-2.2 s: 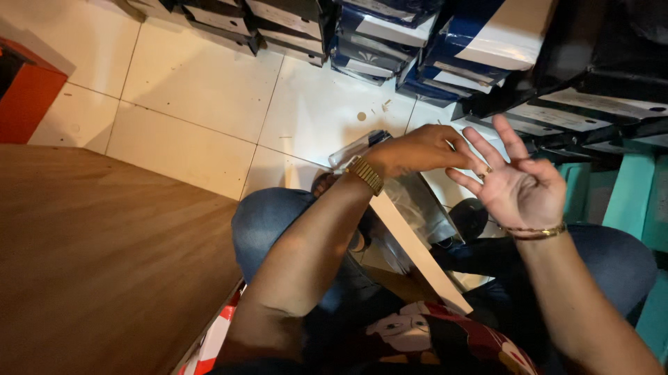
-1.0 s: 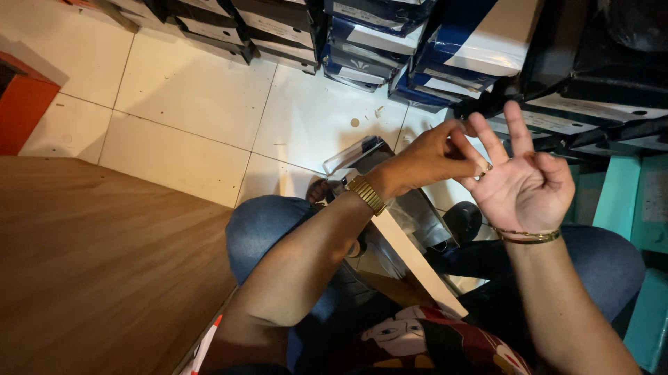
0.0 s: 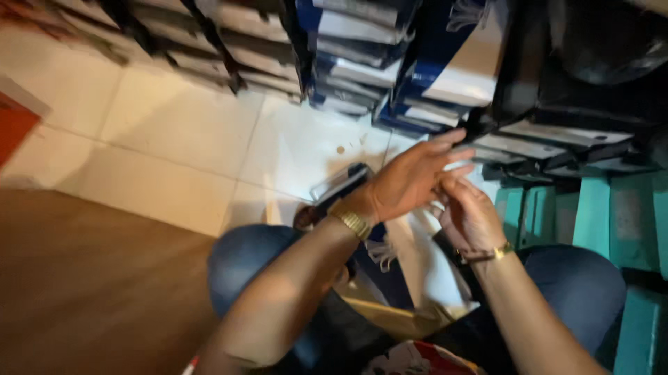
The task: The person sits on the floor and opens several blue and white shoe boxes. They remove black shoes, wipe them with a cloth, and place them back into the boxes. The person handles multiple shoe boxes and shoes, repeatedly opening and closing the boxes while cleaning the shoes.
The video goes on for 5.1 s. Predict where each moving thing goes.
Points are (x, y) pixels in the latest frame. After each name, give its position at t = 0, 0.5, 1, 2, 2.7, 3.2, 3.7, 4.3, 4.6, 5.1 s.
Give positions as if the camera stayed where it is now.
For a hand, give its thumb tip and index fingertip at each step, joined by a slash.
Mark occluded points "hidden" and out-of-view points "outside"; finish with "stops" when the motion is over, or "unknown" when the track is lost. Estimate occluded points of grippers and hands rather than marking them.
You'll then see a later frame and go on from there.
blue and white shoe box: (402, 250) (402, 250) (384, 249) (380, 242) (390, 251) (427, 363) stops
black leather shoe: hidden hidden hidden (397, 194) (449, 201) (488, 203) (557, 264) (608, 339) (517, 203) (568, 261)
white tissue wrapping paper: (385, 216) (378, 206) (374, 199) (464, 177) stops
left hand: (445, 145)/(470, 131) (453, 166)/(443, 139) (350, 214)/(341, 200) (374, 246)/(370, 241) (371, 271)/(368, 251) (501, 274)/(467, 211) (497, 318)/(509, 304) outside/(557, 307) (470, 257)/(471, 240) (511, 311)/(508, 276)
right hand: (446, 184)/(444, 186) (413, 204)/(425, 201) (391, 255)/(395, 268) (382, 250)/(403, 225) (477, 234)/(471, 224) (525, 298)/(528, 259) outside outside outside unknown

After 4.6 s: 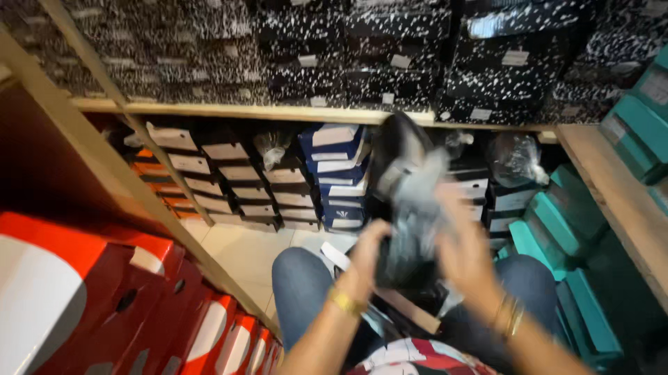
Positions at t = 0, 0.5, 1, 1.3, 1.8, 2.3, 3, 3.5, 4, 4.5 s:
black leather shoe: (402, 198) (425, 208) (427, 195) (401, 154) (391, 205) (396, 254) (411, 244) (391, 203) (388, 208) (352, 200)
gray cloth: (420, 198) (443, 106) (462, 118) (419, 213) (465, 154) (443, 152) (434, 108) (420, 211) (421, 157) (618, 175)
left hand: (394, 232)/(397, 229) (413, 242)/(416, 235) (409, 229)/(414, 216) (393, 192)/(393, 196) (452, 206)/(423, 159) (418, 203)/(445, 168) (413, 153)/(411, 134) (384, 135)/(370, 115) (344, 126)/(346, 118) (313, 168)/(306, 154)
right hand: (442, 231)/(441, 196) (449, 137)/(450, 112) (464, 141)/(474, 113) (421, 237)/(433, 197) (470, 164)/(468, 165) (451, 157)/(442, 165) (435, 139)/(442, 107) (426, 248)/(436, 202) (421, 180)/(416, 171) (598, 205)/(620, 184)

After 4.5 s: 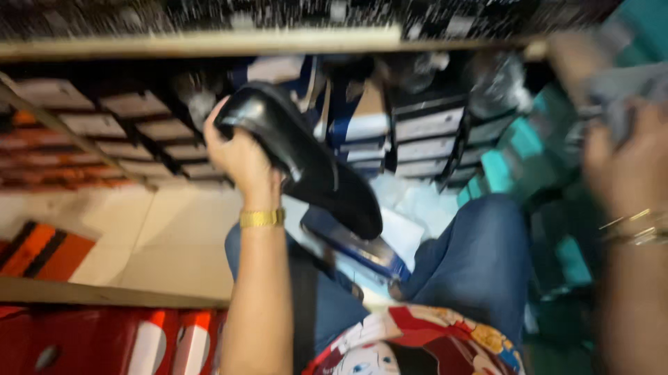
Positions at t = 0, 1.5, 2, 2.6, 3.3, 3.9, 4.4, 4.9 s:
blue and white shoe box: (365, 242) (366, 214) (352, 233) (363, 243) stops
black leather shoe: (303, 161) (433, 160) (428, 158) (422, 159) (428, 158) (391, 182) (385, 238) hidden
black leather shoe: (402, 291) (402, 291) (402, 291) (364, 179) (365, 177) (322, 146) (283, 226) outside
gray cloth: (621, 99) hidden hidden hidden hidden hidden (598, 148) (608, 106)
white tissue wrapping paper: (412, 203) (412, 203) (412, 203) (412, 203) (412, 203) (412, 203) (381, 201) (412, 249)
left hand: (244, 126)/(229, 107) (383, 195)/(378, 204) (367, 246)/(368, 243) (382, 252)/(388, 250) (374, 248)/(383, 252) (323, 226)/(322, 220) (262, 234)/(276, 230) (328, 228)/(290, 244)
right hand: (591, 137)/(621, 109) (458, 165)/(477, 154) (456, 160)/(470, 151) (451, 160)/(469, 147) (455, 159)/(475, 150) (415, 178)/(438, 168) (412, 214)/(425, 193) (587, 96)/(588, 88)

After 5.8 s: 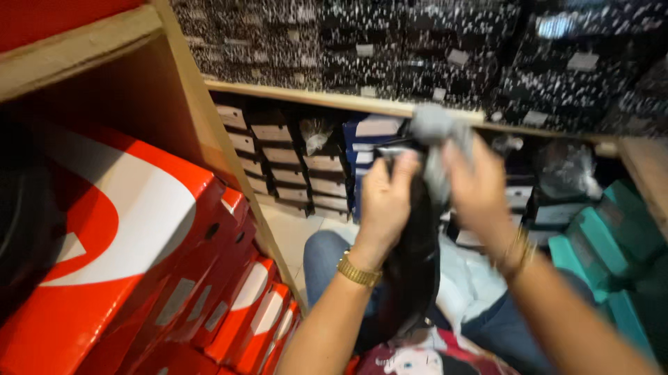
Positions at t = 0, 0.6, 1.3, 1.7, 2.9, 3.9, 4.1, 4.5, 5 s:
black leather shoe: (409, 245) (429, 248) (396, 189) (443, 198) (426, 197) (425, 209) (422, 209) (403, 214) (403, 219)
gray cloth: (438, 141) (443, 137) (454, 232) (536, 227) (546, 198) (555, 212) (548, 228) (530, 263) (524, 265)
left hand: (406, 158)/(414, 171) (425, 159)/(432, 171) (326, 119)/(346, 131) (444, 204)/(398, 209) (431, 208)/(430, 195) (404, 211)/(399, 192) (389, 203)/(383, 183) (376, 208)/(364, 180) (377, 210)/(367, 184)
right hand: (442, 161)/(440, 153) (445, 150)/(447, 145) (435, 259)/(439, 211) (521, 218)/(487, 226) (556, 213)/(546, 211) (563, 236)/(561, 211) (557, 260)/(556, 230) (537, 303)/(538, 267) (529, 300)/(530, 269)

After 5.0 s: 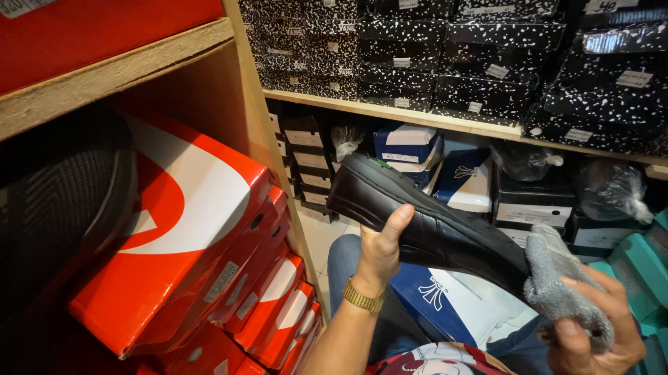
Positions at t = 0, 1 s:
gray cloth: (562, 283) (524, 327)
left hand: (409, 216)/(399, 190) (393, 217)/(392, 197)
right hand: (566, 320)/(569, 288) (523, 357)/(529, 339)

